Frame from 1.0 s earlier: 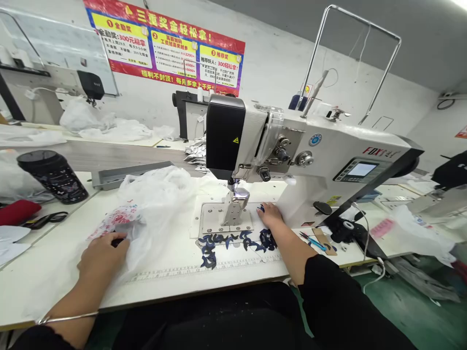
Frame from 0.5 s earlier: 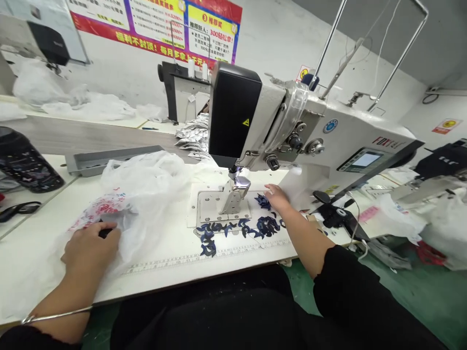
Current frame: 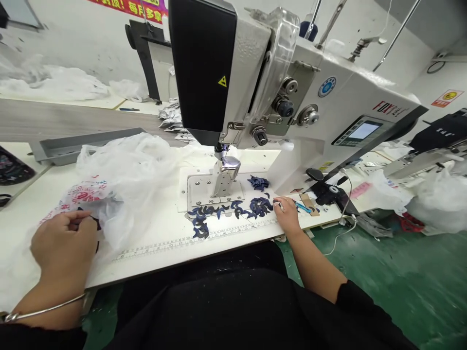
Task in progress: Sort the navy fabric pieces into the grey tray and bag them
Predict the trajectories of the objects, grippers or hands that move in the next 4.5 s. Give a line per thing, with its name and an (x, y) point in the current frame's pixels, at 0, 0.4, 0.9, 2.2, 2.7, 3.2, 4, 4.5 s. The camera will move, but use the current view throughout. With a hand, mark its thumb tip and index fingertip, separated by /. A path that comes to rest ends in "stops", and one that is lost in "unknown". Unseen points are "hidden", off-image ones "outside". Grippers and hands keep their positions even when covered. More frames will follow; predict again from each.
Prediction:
heap of navy fabric pieces: (260, 206) (260, 206) (258, 206) (255, 205) (263, 201) (269, 180) hidden hidden
right hand: (276, 203)/(273, 200) (253, 210)/(262, 193) (244, 215)/(250, 193) (253, 207)/(251, 203) (260, 201)/(259, 200) (264, 177)/(265, 179) (247, 181)/(250, 179) (248, 181)/(251, 182)

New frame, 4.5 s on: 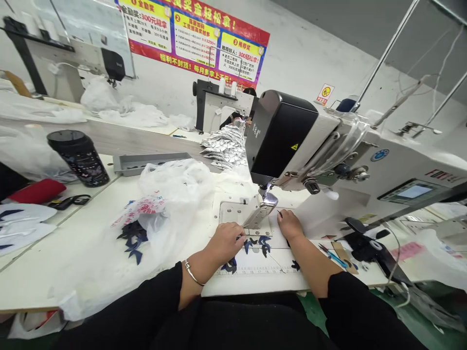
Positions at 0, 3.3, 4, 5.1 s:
small bunch of navy fabric pieces: (280, 214) hidden hidden (246, 183)
left hand: (244, 236)/(245, 240) (230, 219)/(229, 219) stops

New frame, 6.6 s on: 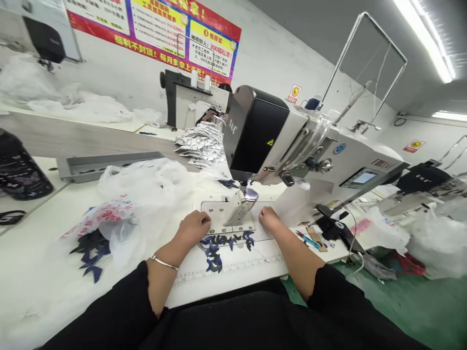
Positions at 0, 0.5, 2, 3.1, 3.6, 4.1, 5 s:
string of navy fabric pieces: (220, 245) (220, 245) (245, 244) (226, 237) hidden hidden (199, 255)
left hand: (209, 223)/(209, 224) (208, 220)/(208, 221) (252, 261)/(248, 247) (226, 251)/(228, 249) unknown
right hand: (257, 214)/(261, 213) (257, 219)/(260, 217) (251, 237)/(247, 232) (234, 238)/(228, 236) (142, 262)/(136, 263) (206, 244)/(202, 242) (209, 257)/(203, 259)

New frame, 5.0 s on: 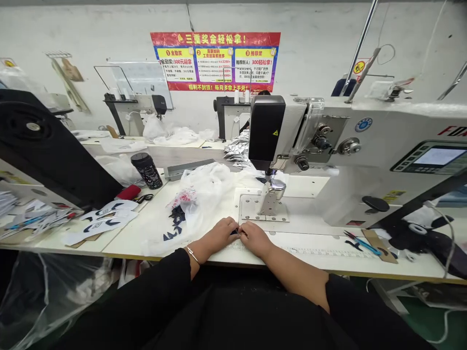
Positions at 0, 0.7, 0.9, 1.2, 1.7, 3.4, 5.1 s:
string of navy fabric pieces: (236, 231) (226, 226) (222, 226) (221, 227) (153, 234) hidden (201, 200)
left hand: (239, 235)/(238, 232) (232, 210)/(228, 214) (226, 204)/(223, 209) (218, 200)/(219, 205) (159, 221)/(158, 224) unknown
right hand: (243, 234)/(239, 234) (241, 231)/(238, 230) (227, 239)/(232, 224) (221, 243)/(226, 224) (213, 229)/(213, 222) (159, 251)/(153, 255) (197, 199)/(194, 197)

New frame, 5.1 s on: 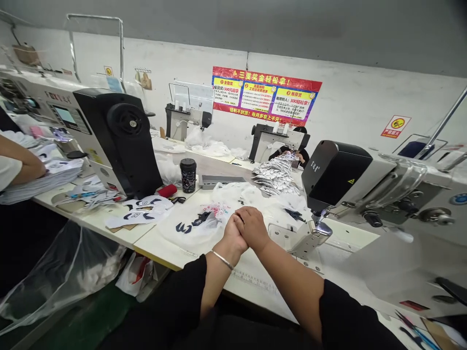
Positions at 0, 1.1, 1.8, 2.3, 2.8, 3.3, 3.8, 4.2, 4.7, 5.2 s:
string of navy fabric pieces: (239, 219) (208, 199) (246, 222) (238, 223) (239, 223) (237, 222) (239, 220) (240, 219) (236, 219) (235, 225)
white plastic bag: (241, 196) (241, 201) (252, 221) (246, 229) (246, 229) (244, 228) (248, 225) (251, 225) (250, 224) (248, 230)
left hand: (243, 212)/(245, 213) (209, 192)/(208, 194) (250, 210)/(245, 214) (238, 211)/(236, 213) (246, 218)/(243, 216) (244, 215)/(239, 214) (245, 217)/(242, 219) (244, 222)/(243, 222) (239, 205)/(240, 204) (236, 208)/(234, 201)
right hand: (237, 217)/(233, 214) (238, 216)/(242, 212) (242, 246)/(243, 243) (258, 231)/(261, 223) (248, 240)/(253, 224) (245, 251)/(252, 224) (263, 226)/(272, 216) (272, 221)/(286, 207) (265, 231)/(264, 233) (283, 236)/(280, 231)

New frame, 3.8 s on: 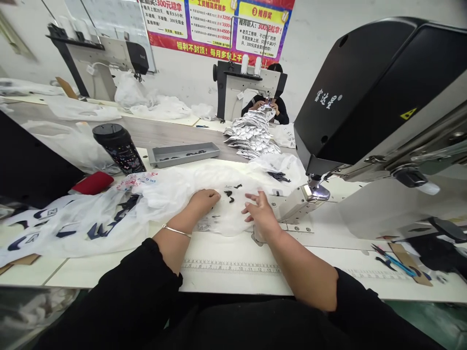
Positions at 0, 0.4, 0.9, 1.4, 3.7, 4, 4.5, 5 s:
grey rectangular tray: (184, 154) (184, 154) (184, 154) (184, 154) (203, 159) (215, 176) (232, 194) (229, 186)
white plastic bag: (226, 204) (230, 202) (229, 203) (227, 211) (254, 225) stops
left hand: (221, 196)/(218, 199) (221, 201)/(220, 201) (210, 183)/(212, 180) (208, 187)/(203, 178) (228, 204)/(230, 200) unknown
right hand: (246, 203)/(255, 187) (256, 196)/(271, 173) (248, 208)/(248, 210) (275, 220)/(270, 212) (218, 165)/(216, 161) (241, 182)/(234, 176) (254, 203)/(246, 197) (253, 196)/(251, 184)

